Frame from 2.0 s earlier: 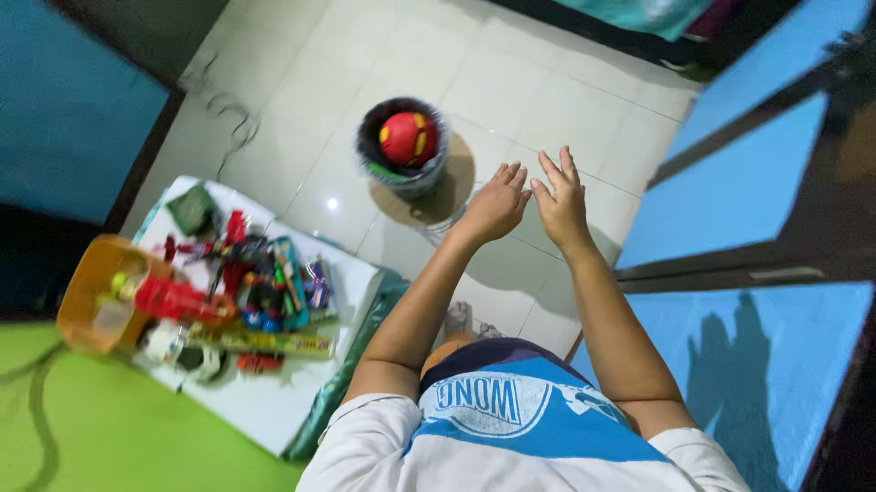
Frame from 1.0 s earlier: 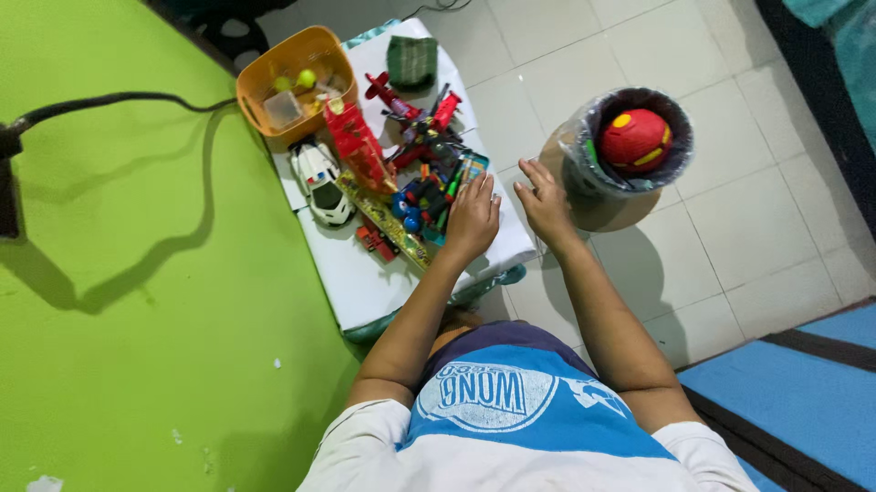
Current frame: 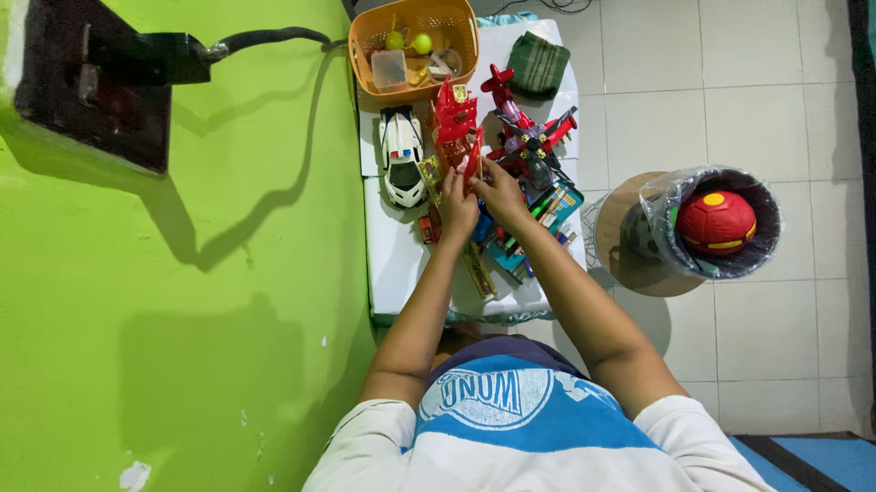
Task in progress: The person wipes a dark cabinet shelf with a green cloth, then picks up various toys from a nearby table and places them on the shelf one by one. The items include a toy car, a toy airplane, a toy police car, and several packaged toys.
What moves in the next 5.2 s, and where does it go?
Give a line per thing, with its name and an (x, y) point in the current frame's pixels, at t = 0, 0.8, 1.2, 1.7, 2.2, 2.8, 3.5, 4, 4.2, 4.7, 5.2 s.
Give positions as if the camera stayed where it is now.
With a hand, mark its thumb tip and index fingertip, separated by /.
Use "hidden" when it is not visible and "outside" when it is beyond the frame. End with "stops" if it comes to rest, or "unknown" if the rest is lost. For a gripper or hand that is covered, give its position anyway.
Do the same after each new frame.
red toy pirate ship: (456, 130) (446, 128) (462, 113) (596, 116) (828, 234) outside outside outside outside outside outside
left hand: (470, 190)/(460, 168) (473, 182)/(467, 165) (487, 184)/(474, 162) (574, 212)/(574, 177) (712, 303)/(727, 270) (857, 472)/outside outside outside outside outside outside
right hand: (473, 181)/(479, 160) (473, 171)/(473, 160) (489, 173)/(488, 159) (587, 200)/(588, 181) (739, 303)/(755, 284) outside outside outside outside outside outside

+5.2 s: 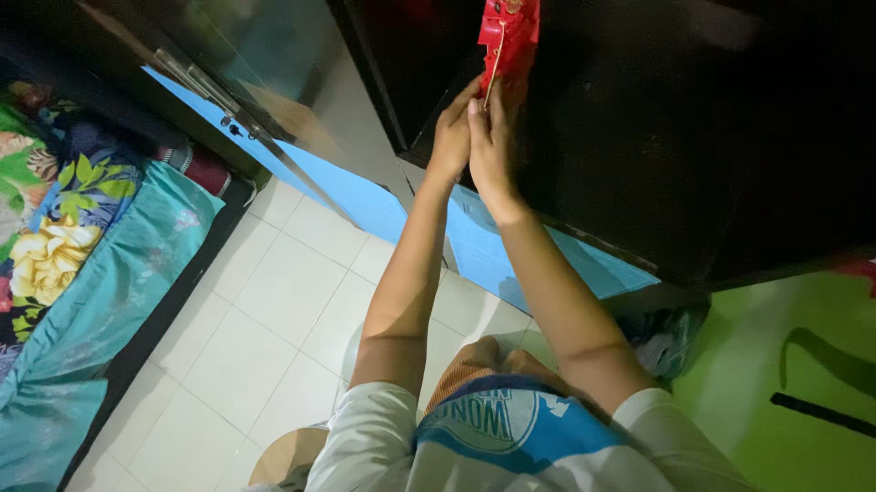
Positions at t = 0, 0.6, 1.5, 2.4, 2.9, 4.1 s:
red toy pirate ship: (509, 44) (510, 25) (527, 34) (525, 16) (525, 16) hidden
left hand: (478, 99)/(485, 74) (468, 69)/(477, 50) (488, 74)/(490, 57) (487, 109)/(484, 92) (464, 148)/(459, 129) (317, 442)/(309, 420)
right hand: (474, 103)/(495, 67) (464, 72)/(484, 44) (483, 76)/(500, 52) (498, 107)/(516, 86) (472, 146)/(485, 118) (318, 441)/(314, 409)

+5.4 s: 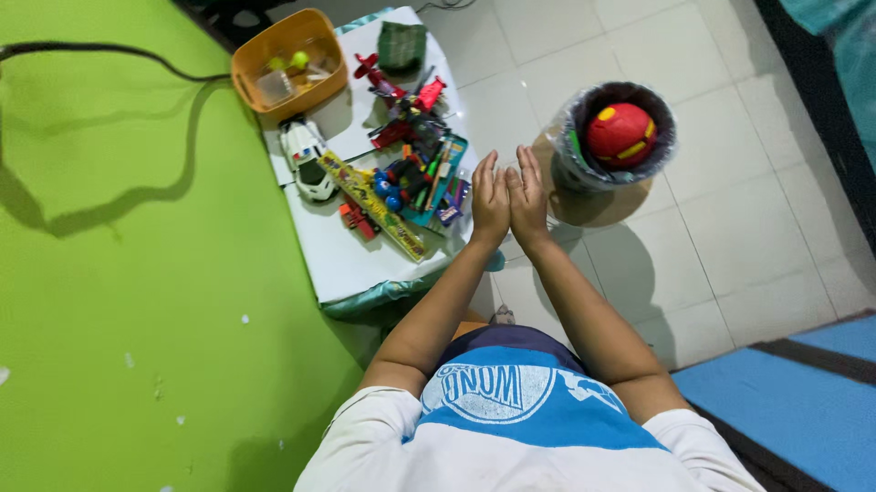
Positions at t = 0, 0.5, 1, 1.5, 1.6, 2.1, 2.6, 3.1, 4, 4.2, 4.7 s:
red toy helicopter: (407, 109) (407, 109) (423, 121) (423, 120) (422, 120) (420, 98) (434, 82) (521, 89) (794, 255) (858, 319) outside
left hand: (501, 173)/(494, 155) (429, 135)/(414, 138) (412, 132)/(420, 135) (411, 130)/(425, 131) (411, 128)/(425, 128) (416, 117)/(420, 113) (427, 108)/(421, 100) (509, 115)/(506, 99) (768, 281)/(775, 267) (826, 344)/(840, 331) outside
right hand: (513, 171)/(520, 149) (435, 132)/(448, 117) (414, 127)/(437, 114) (413, 123)/(424, 114) (414, 123)/(426, 112) (419, 111)/(426, 86) (429, 103)/(440, 69) (515, 120)/(531, 92) (779, 289)/(811, 282) (835, 352)/(873, 352) outside

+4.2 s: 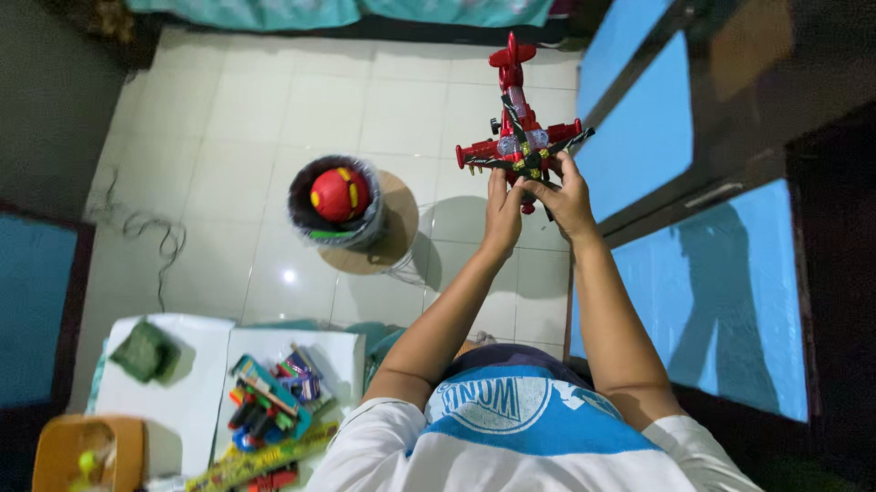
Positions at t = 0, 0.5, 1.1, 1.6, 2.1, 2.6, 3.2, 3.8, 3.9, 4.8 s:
red toy helicopter: (523, 141) (725, 138) outside outside outside outside outside outside outside outside
left hand: (520, 182)/(517, 166) (688, 177)/(693, 154) outside outside outside outside outside outside outside outside
right hand: (525, 182)/(539, 154) (692, 179)/(728, 156) (875, 173)/outside outside outside outside outside outside outside outside

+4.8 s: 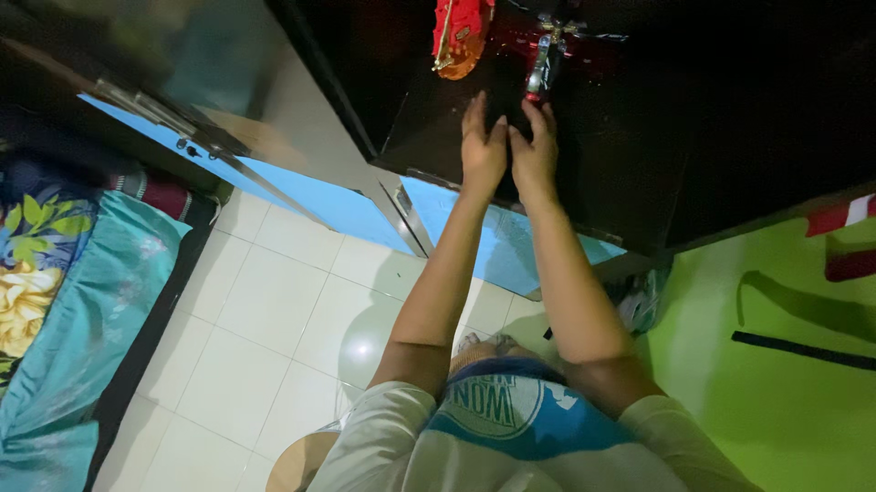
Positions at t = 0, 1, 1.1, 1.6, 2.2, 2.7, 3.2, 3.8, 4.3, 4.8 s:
left hand: (501, 120)/(480, 93) (418, 245)/(397, 225) (412, 265)/(390, 244) (341, 370)/(322, 358) outside outside outside outside outside outside
right hand: (513, 131)/(526, 101) (436, 240)/(423, 215) (428, 258)/(414, 234) (351, 367)/(333, 348) outside outside outside outside outside outside

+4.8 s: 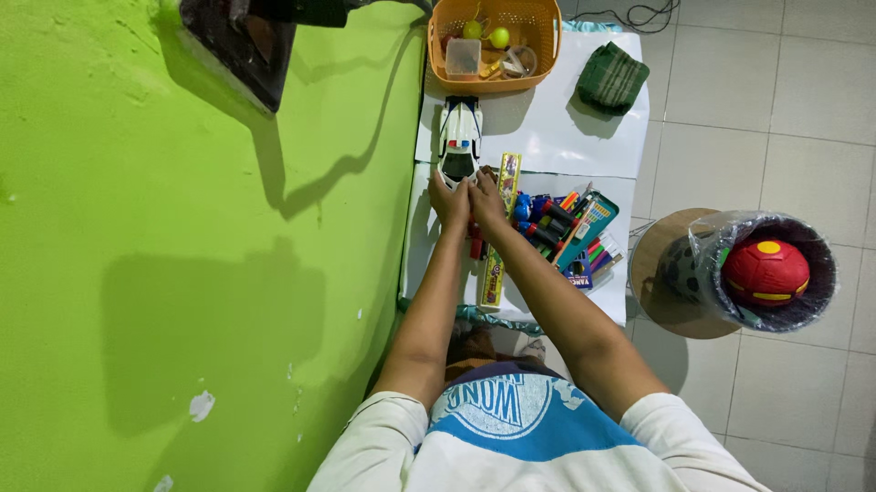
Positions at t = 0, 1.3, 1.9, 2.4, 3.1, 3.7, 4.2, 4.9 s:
white toy police car: (460, 141) (559, 145) (863, 270) outside outside outside outside outside
left hand: (466, 175)/(434, 164) (532, 175)/(522, 155) (754, 265)/(759, 236) outside outside outside outside outside
right hand: (469, 179)/(476, 167) (555, 195)/(572, 167) (757, 301)/(801, 280) outside outside outside outside outside

